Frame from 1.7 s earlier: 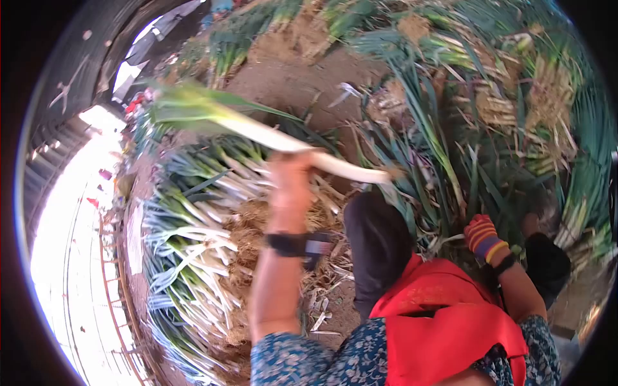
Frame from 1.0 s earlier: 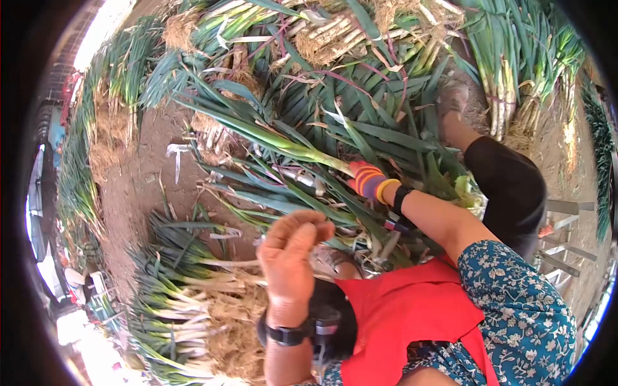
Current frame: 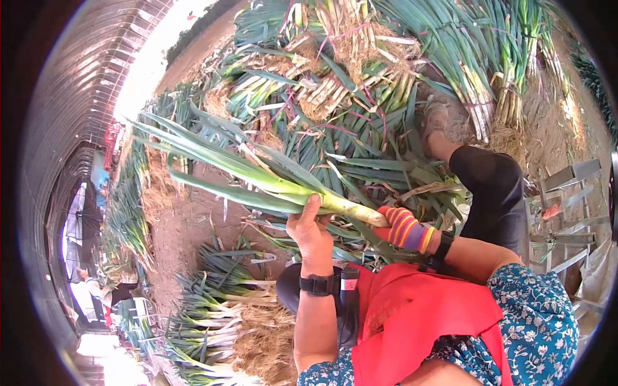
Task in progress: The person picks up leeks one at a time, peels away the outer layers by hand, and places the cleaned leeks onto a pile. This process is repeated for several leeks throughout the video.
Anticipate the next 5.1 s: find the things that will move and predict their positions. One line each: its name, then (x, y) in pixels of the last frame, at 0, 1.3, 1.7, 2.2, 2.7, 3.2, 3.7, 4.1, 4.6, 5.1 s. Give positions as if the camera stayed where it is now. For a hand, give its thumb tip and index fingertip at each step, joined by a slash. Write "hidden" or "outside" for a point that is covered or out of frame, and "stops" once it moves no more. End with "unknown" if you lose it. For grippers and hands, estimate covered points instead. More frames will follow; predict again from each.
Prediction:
thick leek with long green leaves: (280, 186) (283, 161) (269, 149) (268, 247) (313, 238) (274, 261) (273, 285) (286, 271) (291, 272) (255, 299)
left hand: (314, 198)/(307, 191) (340, 220)/(340, 211) (360, 236)/(356, 227) (314, 236)/(306, 221) (343, 234)/(328, 221) (254, 261)/(255, 245) (256, 289)/(254, 271) (264, 285)/(269, 257) (246, 275)/(279, 265) (194, 301)/(215, 291)
right hand: (375, 232)/(373, 219) (379, 234)/(376, 219) (381, 208)/(390, 184) (333, 233)/(329, 201) (364, 175)/(368, 170) (388, 208)/(389, 191) (412, 198)/(416, 195) (354, 258)/(347, 245) (347, 271)/(346, 267) (459, 222)/(459, 215)

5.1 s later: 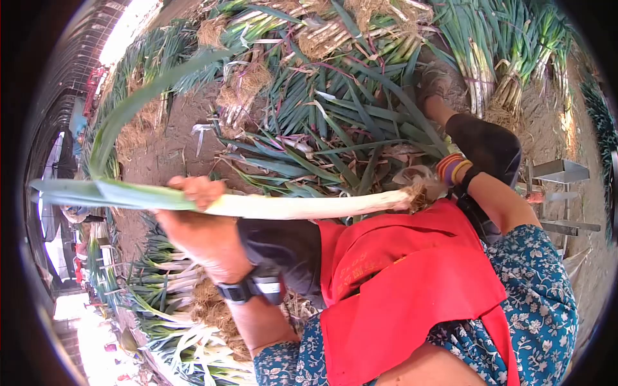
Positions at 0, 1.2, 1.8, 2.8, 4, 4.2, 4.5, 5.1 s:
thick leek with long green leaves: (222, 205) (260, 177) (284, 149) (252, 168) (298, 172) (310, 178) (335, 184) (337, 197)
left hand: (147, 203)/(175, 188) (228, 169)/(244, 160) (251, 144)/(269, 134) (243, 160)/(254, 158) (286, 166)/(291, 166) (291, 174)/(298, 170) (322, 184)/(320, 175) (327, 202)/(318, 189)
right hand: (446, 180)/(446, 174) (321, 191)/(322, 185) (351, 150)/(340, 121) (352, 208)/(338, 176) (386, 160)/(383, 157) (424, 165)/(422, 164) (421, 154)/(418, 152) (414, 151)/(410, 147)

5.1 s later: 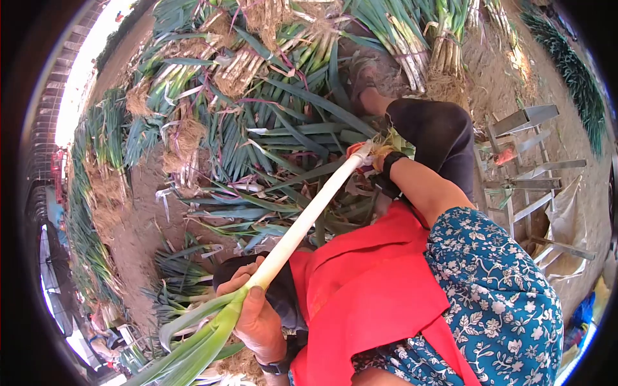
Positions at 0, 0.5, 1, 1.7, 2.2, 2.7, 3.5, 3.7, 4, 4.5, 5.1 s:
thick leek with long green leaves: (261, 278) (178, 236) (182, 238) (202, 236) (168, 282) outside hidden hidden hidden hidden hidden
pale papery leek skin: hidden hidden (261, 222) (305, 242) (332, 179) (325, 169) (352, 185) stops
bunch of loose leek leaves: hidden (302, 137) (302, 137) (302, 137) (302, 137) (302, 137) (297, 132) (285, 159) (295, 187) (271, 168) (271, 168)
left hand: (251, 289)/(244, 274) (154, 252)/(159, 246) (169, 225)/(177, 230) (189, 220)/(192, 229) (153, 277)/(161, 276) outside/(172, 383) (224, 175)/(230, 175) (271, 170)/(275, 170) (280, 181)/(283, 181) (271, 188)/(273, 186) (291, 175)/(294, 180)
right hand: (356, 161)/(352, 158) (317, 191)/(294, 164) (260, 240)/(237, 216) (325, 246)/(297, 226) (342, 201)/(321, 179) (326, 206)/(322, 194) (320, 120)/(328, 100) (311, 166)/(310, 148) (322, 194)/(315, 181) (307, 130)/(310, 121) (304, 29)/(310, 23)

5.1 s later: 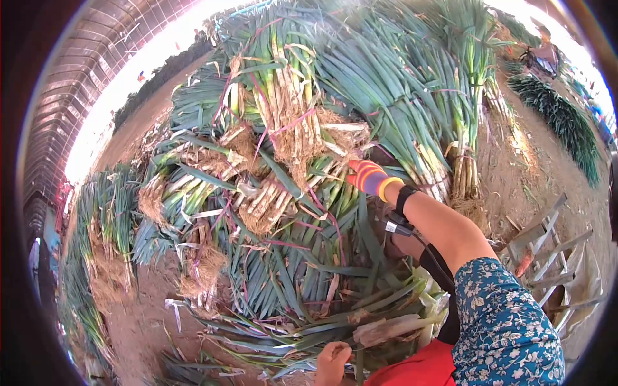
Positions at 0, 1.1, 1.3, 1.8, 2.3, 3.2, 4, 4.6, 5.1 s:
bundle of unpeeled leeks: (285, 82) (278, 108) (287, 129) (328, 205) stops
long knife with orange handle: (534, 249) (534, 249) (534, 249) (534, 249) (544, 242) (539, 207) (384, 299) (390, 301) (367, 297)
pink plastic tie string: (293, 124) (289, 191) (298, 248) hidden hidden hidden (355, 303) (358, 303) (331, 302)
left hand: (346, 347)/(346, 347) (322, 341)/(323, 337) (350, 354)/(349, 349) (371, 343)/(368, 341) (383, 349)/(382, 350) (355, 293)/(339, 290) (341, 299)/(346, 299) (335, 305)/(339, 305) (295, 317)/(306, 313)
right hand: (345, 179)/(349, 169) (295, 201)/(289, 186) (309, 252)/(311, 244) (365, 305)/(362, 297) (529, 254)/(538, 250) (519, 259)/(516, 255) (408, 321)/(410, 311) (432, 328)/(432, 306) (401, 326)/(404, 307)

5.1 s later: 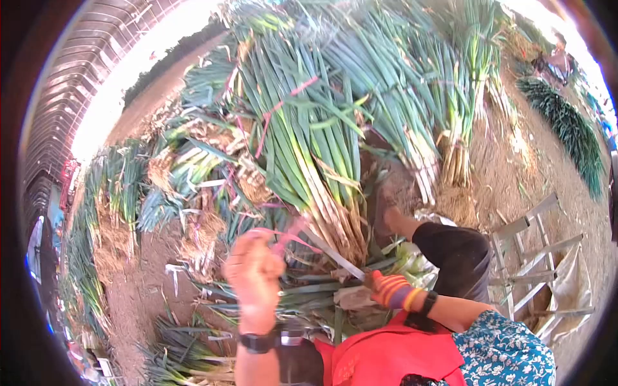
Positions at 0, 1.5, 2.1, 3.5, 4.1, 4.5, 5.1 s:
long knife with orange handle: (343, 262) (570, 228) (534, 244) (529, 252) stops
pink plastic tie string: (290, 236) (319, 275) (244, 279) hidden hidden hidden hidden
slender leek with green leaves: hidden hidden hidden (316, 218) (246, 267) (251, 309) (245, 322)
left hand: (260, 246)/(269, 243) (312, 285)/(307, 286) (234, 279)/(234, 280) (281, 269)/(283, 259) (276, 304)/(274, 294) (226, 306)/(229, 295) (228, 308)/(225, 301)
right hand: (373, 295)/(377, 277) (542, 241)/(544, 238) (522, 236)/(529, 235) (321, 260)/(321, 247) (296, 294)/(293, 281) (302, 324)/(292, 304) (288, 333)/(282, 315)

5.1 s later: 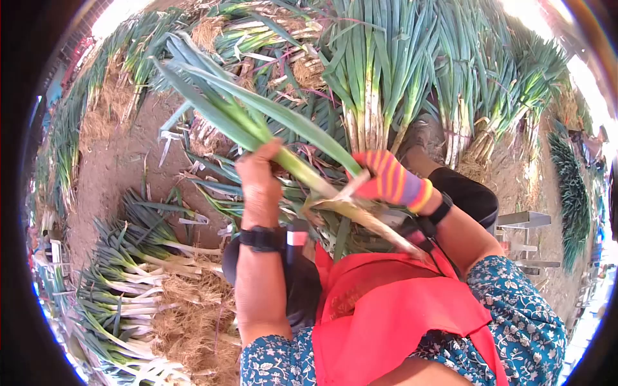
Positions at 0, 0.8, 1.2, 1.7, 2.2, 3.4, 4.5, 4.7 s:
slender leek with green leaves: (295, 166) (276, 160) (268, 186) (277, 222) (119, 330) (168, 384) (177, 383) outside
left hand: (279, 143)/(273, 138) (246, 134)/(253, 137) (230, 154)/(235, 164) (264, 199)/(266, 209) (82, 314)/(89, 319) (179, 373)/(184, 371) (193, 358)/(194, 352) (184, 367)/(185, 360)
right hand: (352, 190)/(349, 168) (365, 207)/(361, 191) (390, 233)/(382, 223) (411, 223)/(410, 216) (414, 204)/(417, 200) (352, 227)/(346, 217) outside (232, 361)/(210, 360)

